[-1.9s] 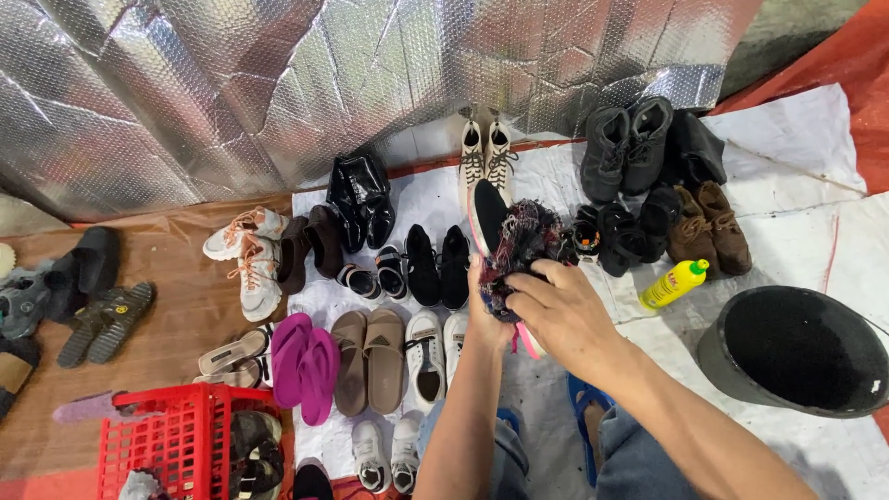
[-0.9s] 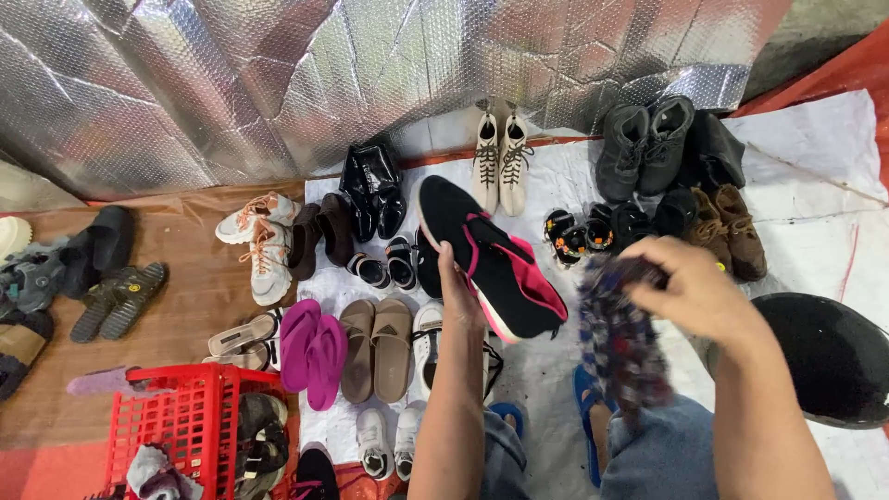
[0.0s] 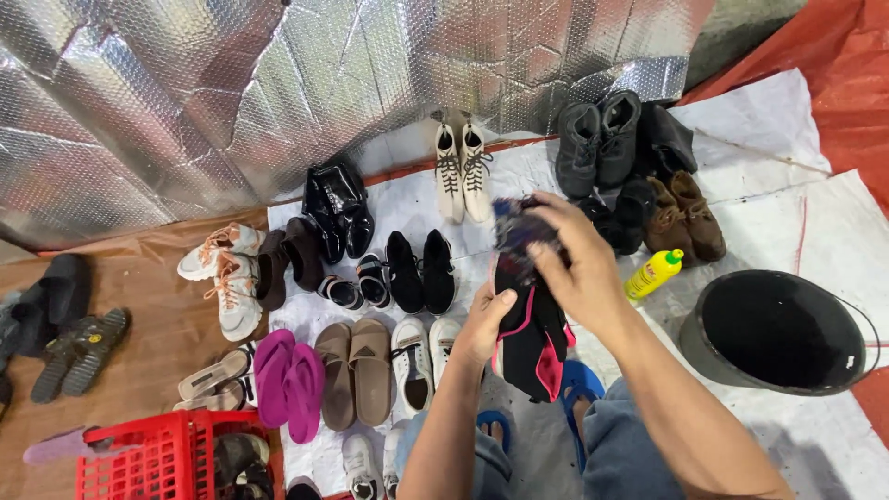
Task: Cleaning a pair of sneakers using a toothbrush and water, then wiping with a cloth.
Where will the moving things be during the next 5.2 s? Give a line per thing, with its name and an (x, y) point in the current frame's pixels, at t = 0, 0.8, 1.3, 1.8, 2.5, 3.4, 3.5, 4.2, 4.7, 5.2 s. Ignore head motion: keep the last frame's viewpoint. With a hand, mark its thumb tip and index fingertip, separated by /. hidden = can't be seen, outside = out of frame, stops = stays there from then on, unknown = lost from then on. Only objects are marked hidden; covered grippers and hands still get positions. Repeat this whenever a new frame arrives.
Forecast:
black and pink sneaker: (531, 319) (470, 273) (461, 267) (441, 270) (414, 280) (446, 273) (449, 272) (456, 272) (478, 265) (479, 246)
dark multicolored cloth: (525, 236) (555, 288) (478, 279) (585, 282) (538, 250) (503, 263) (506, 258) (520, 259) (535, 248) (530, 252)
left hand: (514, 294)/(524, 275) (426, 260)/(454, 249) (432, 255)/(473, 265) (393, 269)/(428, 240) (349, 277)/(377, 248) (399, 268)/(419, 251) (404, 271)/(423, 253) (408, 256)/(443, 233) (436, 261)/(454, 236) (484, 260)/(446, 237)
right hand: (535, 241)/(526, 209) (553, 278)/(547, 255) (507, 299)/(483, 299) (615, 280)/(584, 252) (570, 285)/(546, 279) (507, 278)/(511, 252) (508, 273)/(514, 259) (530, 242)/(534, 237) (508, 299)/(527, 235) (499, 293)/(527, 253)

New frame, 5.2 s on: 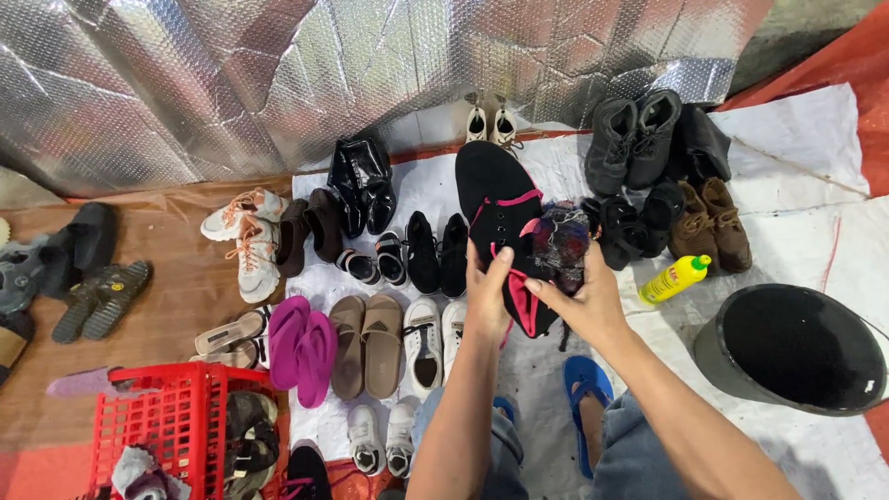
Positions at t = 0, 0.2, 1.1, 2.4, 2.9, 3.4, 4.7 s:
black and pink sneaker: (507, 236) (505, 239) (479, 236) (478, 245) (440, 249) (477, 247) (461, 251)
dark multicolored cloth: (561, 246) (559, 245) (509, 284) (508, 277) (503, 300) (598, 249) (528, 308)
left hand: (512, 250)/(473, 224) (497, 251)/(470, 227) (467, 245)/(456, 231) (461, 245)/(479, 242) (424, 248)/(439, 239) (449, 253)/(467, 247) (443, 250)/(458, 243)
right hand: (525, 284)/(558, 247) (552, 264)/(559, 248) (535, 304)/(515, 291) (536, 302)/(504, 279) (532, 314)/(493, 314) (617, 263)/(604, 230) (567, 325)/(544, 308)

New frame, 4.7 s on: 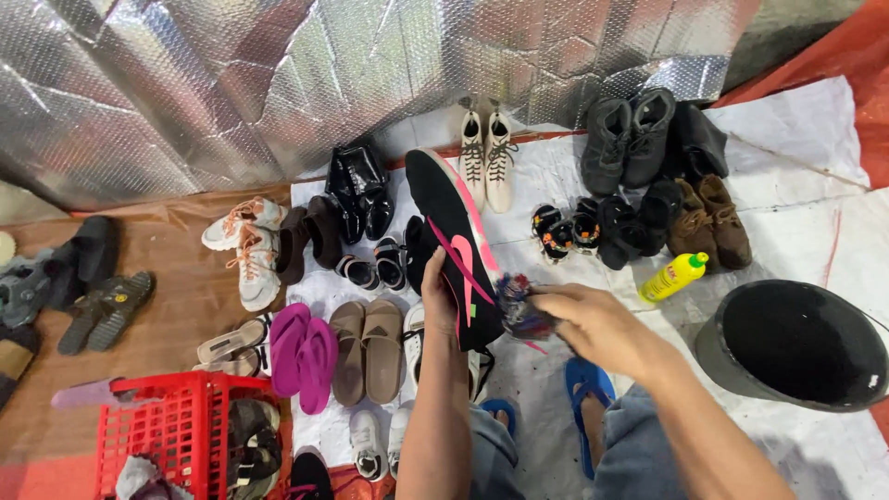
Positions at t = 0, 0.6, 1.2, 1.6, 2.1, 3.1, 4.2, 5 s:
black and pink sneaker: (457, 250) (504, 247) (459, 233) (458, 234) (495, 241) (554, 326) (505, 273) (519, 275)
dark multicolored cloth: (522, 306) (546, 257) (532, 268) (516, 276) (547, 274) (553, 241) (525, 278) (521, 283)
left hand: (439, 250)/(453, 243) (492, 247)/(474, 239) (441, 240)/(472, 225) (453, 254)/(465, 236) (482, 238)/(457, 223) (558, 316)/(556, 285) (505, 279)/(491, 248) (470, 237)/(501, 249)
right hand: (562, 321)/(539, 305) (555, 290)/(549, 275) (515, 296)/(542, 252) (514, 295)/(513, 279) (539, 287)/(540, 279) (542, 273)/(550, 231) (539, 310)/(530, 287) (529, 319)/(502, 294)

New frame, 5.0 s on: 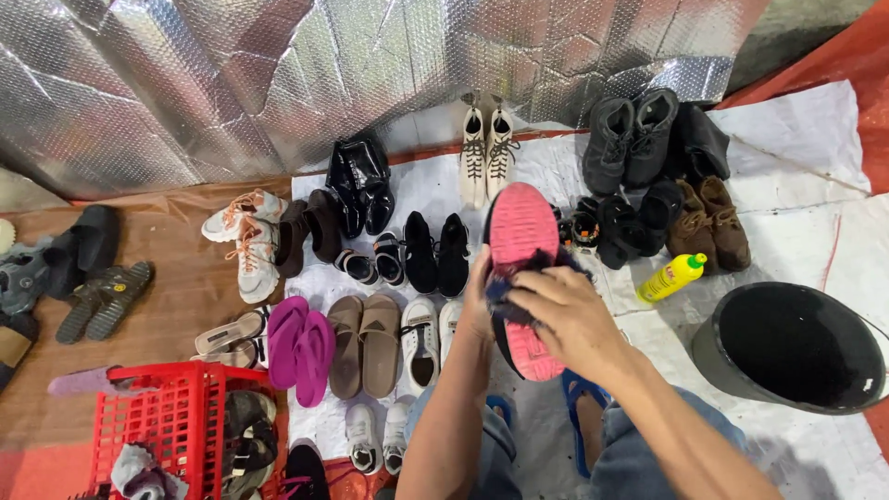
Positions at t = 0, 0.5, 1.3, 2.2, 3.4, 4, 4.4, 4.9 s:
black and pink sneaker: (525, 275) (531, 284) (512, 277) (491, 259) (487, 262) (473, 262) (467, 261) (478, 265)
dark multicolored cloth: (528, 283) (543, 281) (513, 333) (518, 310) (540, 276) (538, 292) (530, 300) (540, 291)
left hand: (476, 236)/(508, 249) (490, 244)/(521, 243) (471, 250)/(502, 245) (446, 238)/(467, 227) (429, 240)/(451, 230) (416, 242)/(442, 229) (414, 241)/(437, 229) (432, 244)/(448, 233)
right hand: (535, 319)/(508, 294) (565, 288)/(539, 265) (548, 363)/(517, 338) (527, 336)/(486, 336) (541, 287)/(538, 257) (538, 305)/(537, 279) (527, 327)/(526, 299) (539, 299)/(541, 276)

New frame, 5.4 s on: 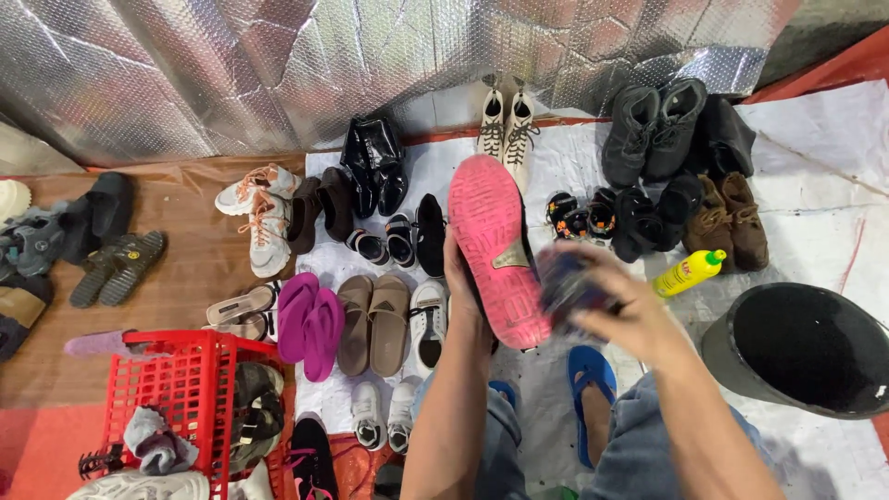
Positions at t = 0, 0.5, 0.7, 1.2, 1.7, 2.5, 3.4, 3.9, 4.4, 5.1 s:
black and pink sneaker: (497, 253) (537, 279) (563, 305) (553, 302) (569, 314) (577, 309) (588, 292) (600, 302) (567, 286) (566, 287)
dark multicolored cloth: (574, 287) (580, 258) (661, 211) (627, 250) (686, 224) (688, 222) (658, 234) (642, 214) (593, 246) (596, 248)
left hand: (448, 224)/(471, 213) (490, 238)/(521, 235) (510, 251)/(541, 255) (524, 258)/(551, 267) (541, 278)/(562, 283) (553, 287)/(575, 273) (590, 295)/(594, 256) (608, 310)/(611, 265) (574, 277)/(574, 242) (586, 282)/(568, 235)
right hand: (563, 316)/(558, 288) (576, 263)/(586, 240) (645, 224)/(666, 209) (614, 262)/(627, 238) (695, 216)/(701, 214) (694, 217)/(704, 206) (674, 226)/(686, 210) (641, 237)/(644, 211) (594, 272)/(592, 235) (584, 288)/(594, 238)

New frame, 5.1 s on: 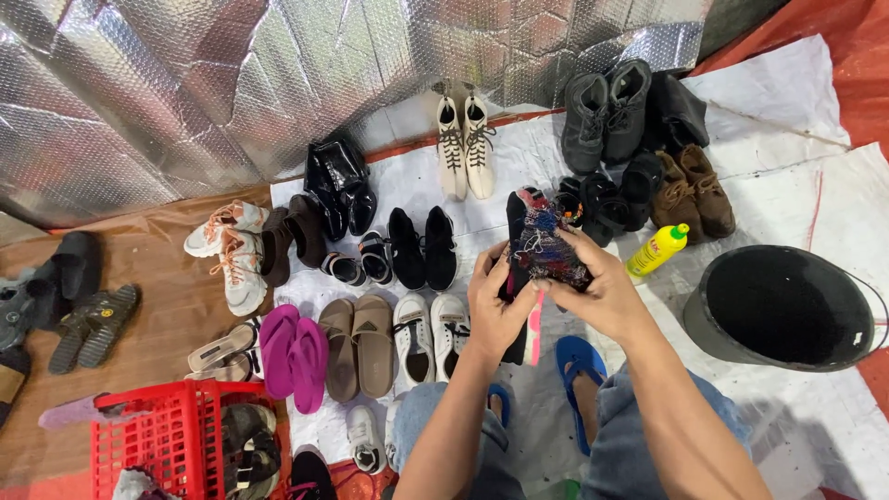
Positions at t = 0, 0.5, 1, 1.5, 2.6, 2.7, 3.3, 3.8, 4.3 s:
dark multicolored cloth: (549, 246) (548, 245) (551, 252) (556, 252) (555, 254) (555, 254) (555, 253) (552, 255) (579, 251)
right hand: (543, 286)/(545, 236) (550, 285)/(548, 235) (552, 286)/(551, 240) (565, 291)/(553, 243) (560, 294)/(549, 243) (562, 296)/(552, 245) (559, 293)/(553, 246) (559, 295)/(550, 244) (575, 256)/(582, 228)

